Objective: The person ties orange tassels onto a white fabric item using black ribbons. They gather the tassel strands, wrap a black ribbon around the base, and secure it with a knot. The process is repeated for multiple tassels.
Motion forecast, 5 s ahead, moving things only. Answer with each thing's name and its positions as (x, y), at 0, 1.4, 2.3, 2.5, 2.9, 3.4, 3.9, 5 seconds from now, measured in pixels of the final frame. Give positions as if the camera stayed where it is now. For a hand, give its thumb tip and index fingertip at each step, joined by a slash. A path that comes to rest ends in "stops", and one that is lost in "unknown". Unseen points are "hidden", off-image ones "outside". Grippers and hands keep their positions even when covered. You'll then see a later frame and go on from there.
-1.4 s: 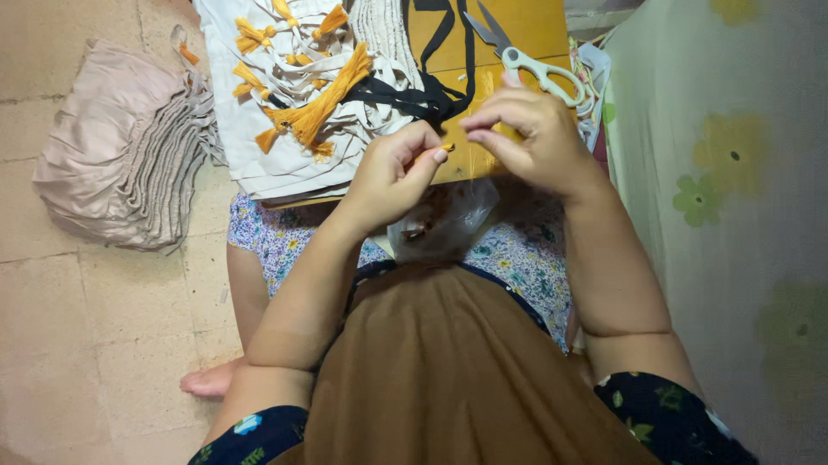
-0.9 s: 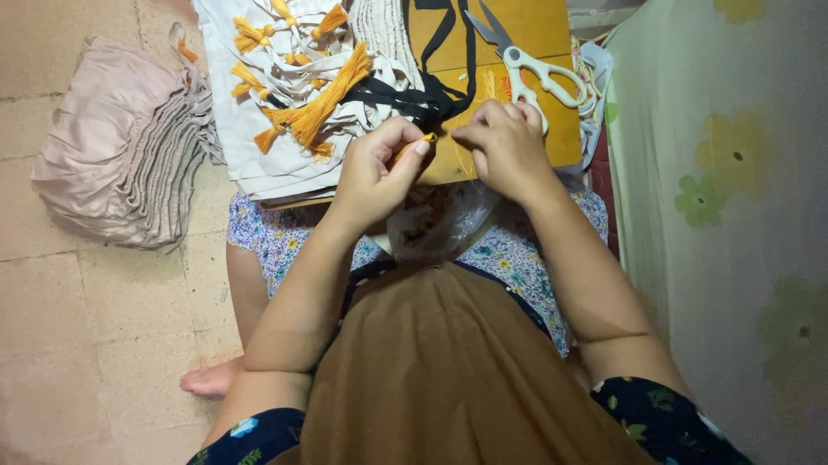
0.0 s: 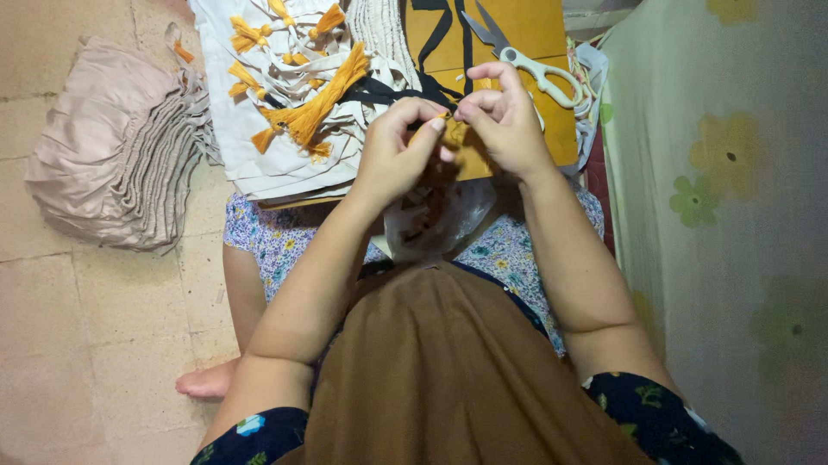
orange tassel: (442, 119) (463, 156) (441, 132) (439, 128) (444, 138) (447, 141) (450, 137) hidden
thin orange thread: (454, 110) (445, 110) (446, 128) hidden hidden hidden (447, 154) (444, 134)
left hand: (439, 121)/(439, 133) (460, 157)/(457, 168) (435, 134)/(442, 143) (432, 129)/(439, 143) (438, 142)/(437, 149) (443, 144)/(441, 154) (440, 134)/(444, 149) (437, 134)/(442, 149)
right hand: (460, 105)/(470, 79) (451, 113)/(460, 86) (457, 135)/(452, 109) (442, 143)/(445, 128) (455, 154)/(453, 152) (451, 153)/(440, 153) (454, 154)/(447, 164) (446, 135)/(446, 137)

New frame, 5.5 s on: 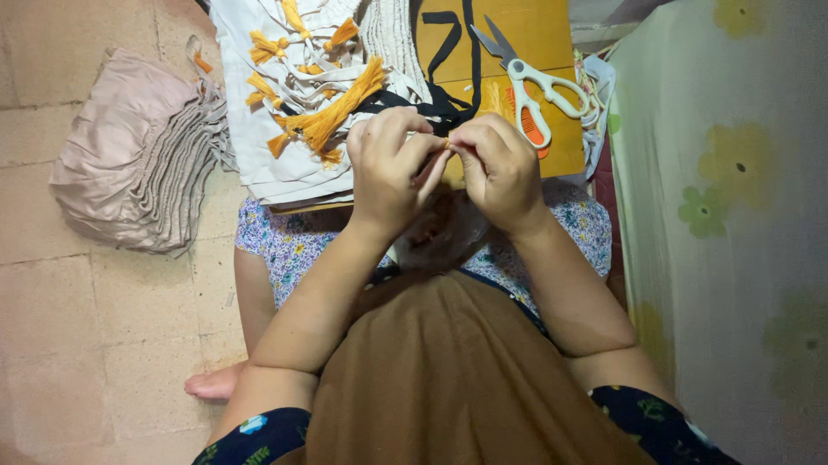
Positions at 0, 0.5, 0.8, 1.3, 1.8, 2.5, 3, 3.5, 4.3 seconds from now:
orange tassel: hidden (435, 153) (432, 156) (426, 161) (441, 166) (445, 172) (441, 180) (438, 181) (430, 172)
thin orange thread: (446, 143) (437, 149) (439, 146) (443, 142) (447, 138) (445, 164) (451, 151) (442, 167) (433, 167)
left hand: (448, 145)/(437, 144) (429, 146)/(425, 151) (434, 139)/(441, 142) (448, 162)/(444, 163) (444, 160)/(442, 163) (441, 164)/(444, 168) (441, 171)/(438, 177) (437, 168)/(434, 178) (421, 150)/(427, 161)
right hand: (448, 139)/(450, 143) (442, 147)/(441, 150) (442, 149)/(445, 148) (450, 151)/(455, 145) (449, 160)/(454, 157) (450, 156)/(449, 160) (476, 137)/(465, 138) (459, 161)/(457, 134) (453, 152)/(455, 162)

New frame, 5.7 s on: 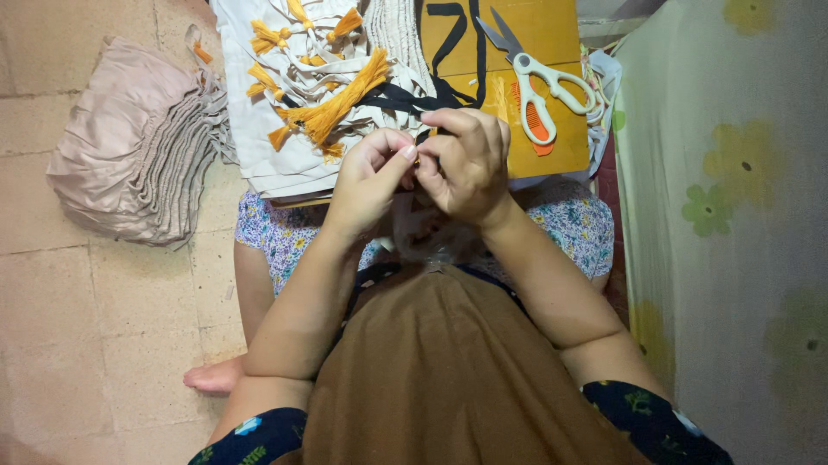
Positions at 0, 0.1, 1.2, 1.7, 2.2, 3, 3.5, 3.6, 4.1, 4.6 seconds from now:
orange tassel: (415, 164) (414, 162) (417, 167) (414, 160) (457, 122) (444, 119) (449, 120) (439, 113) (431, 140) (433, 157)
thin orange thread: hidden hidden (419, 159) (427, 174) hidden hidden hidden hidden hidden hidden
left hand: (410, 147)/(412, 155) (409, 150)/(409, 157) (413, 157)/(412, 165) (400, 142)/(399, 156) (429, 140)/(433, 138) (427, 155)/(408, 126) (434, 144)/(431, 139) (434, 145)/(428, 139) (404, 159)/(413, 127) (413, 145)/(415, 134)
right hand: (417, 153)/(425, 153) (413, 157)/(418, 158) (412, 169)/(417, 149) (435, 143)/(437, 155) (486, 78)/(488, 85) (458, 110)/(441, 127) (473, 104)/(457, 105) (461, 119)/(461, 92) (453, 120)/(446, 109) (430, 134)/(426, 131)

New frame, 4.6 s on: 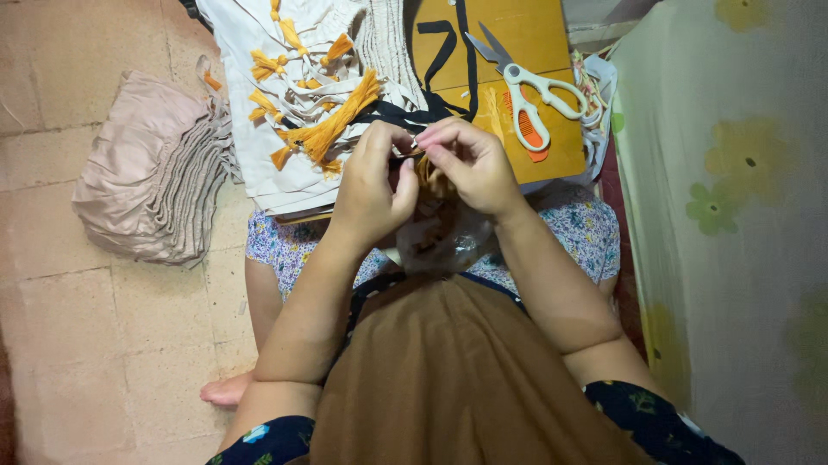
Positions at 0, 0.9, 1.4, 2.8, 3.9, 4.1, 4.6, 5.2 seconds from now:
orange tassel: (428, 168) (446, 168) (464, 166) (438, 161) (437, 144) (432, 149) (432, 187) hidden
left hand: (408, 157)/(409, 146) (420, 168)/(424, 154) (431, 157)/(430, 153) (426, 166)/(431, 167) (413, 151)/(413, 173) (423, 147)/(439, 143) (424, 153)/(434, 155) (426, 155)/(430, 174)
right hand: (424, 146)/(421, 144) (435, 152)/(433, 147) (430, 159)/(431, 153) (433, 160)/(427, 152) (436, 145)/(431, 155) (431, 150)/(426, 160) (420, 156)/(408, 144) (443, 140)/(433, 138)

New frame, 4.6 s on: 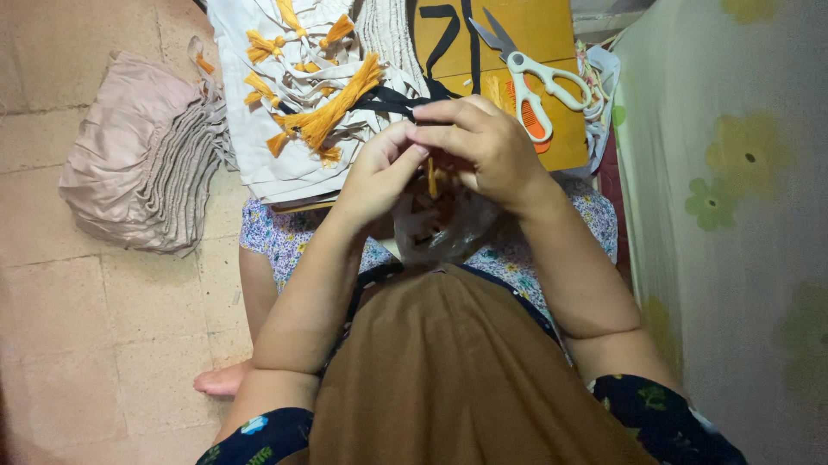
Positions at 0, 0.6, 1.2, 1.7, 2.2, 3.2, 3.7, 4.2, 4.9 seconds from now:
orange tassel: (432, 177) hidden hidden (434, 161) (431, 162) (430, 153) (418, 139) (414, 135) (447, 154)
black ribbon: (417, 103) (423, 109) (429, 111) (428, 113) (429, 112) (432, 119) (434, 118) stops
thin orange thread: hidden hidden hidden hidden hidden hidden hidden (484, 127) (450, 142)
left hand: (425, 142)/(435, 144) (427, 144)/(430, 164) (417, 144)/(435, 159) (423, 151)/(434, 166) (425, 149)/(435, 172) (423, 154)/(432, 165) (412, 140)/(417, 154) (408, 137)/(412, 151) (440, 157)/(437, 169)
right hand: (422, 145)/(410, 132) (445, 129)/(435, 126) (434, 154)/(426, 152) (434, 154)/(430, 154) (440, 157)/(435, 155) (451, 159)/(445, 129) (456, 124)/(457, 89) (466, 127)/(469, 128) (472, 119)/(463, 134)

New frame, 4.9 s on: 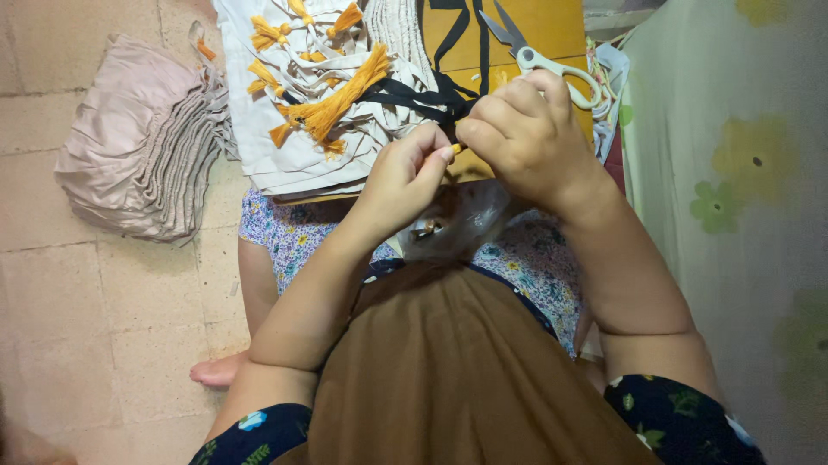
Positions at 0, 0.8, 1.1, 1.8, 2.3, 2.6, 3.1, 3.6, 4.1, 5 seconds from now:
orange tassel: (453, 150) (438, 132) (433, 135) (452, 150) (428, 137) (435, 133) (456, 136) (432, 129) (433, 142) (437, 123)
thin orange thread: (457, 138) (432, 160) (439, 144) (440, 142) (440, 141) (442, 148) (444, 141) (445, 134) (449, 137) (445, 128)
left hand: (446, 152)/(442, 165) (433, 134)/(440, 141) (431, 132)/(441, 139) (444, 151)/(449, 156) (426, 131)/(436, 138) (431, 133)/(437, 140) (447, 137)/(456, 143) (432, 123)/(441, 130) (436, 146)/(446, 147) (432, 137)/(431, 138)
right hand: (480, 114)/(470, 130) (478, 140)/(480, 135) (439, 151)/(453, 141) (433, 168)/(436, 160) (440, 146)/(450, 138) (446, 150)/(440, 158) (447, 155)/(444, 156) (444, 138)/(452, 130) (451, 131)/(455, 134) (454, 117)/(457, 120)

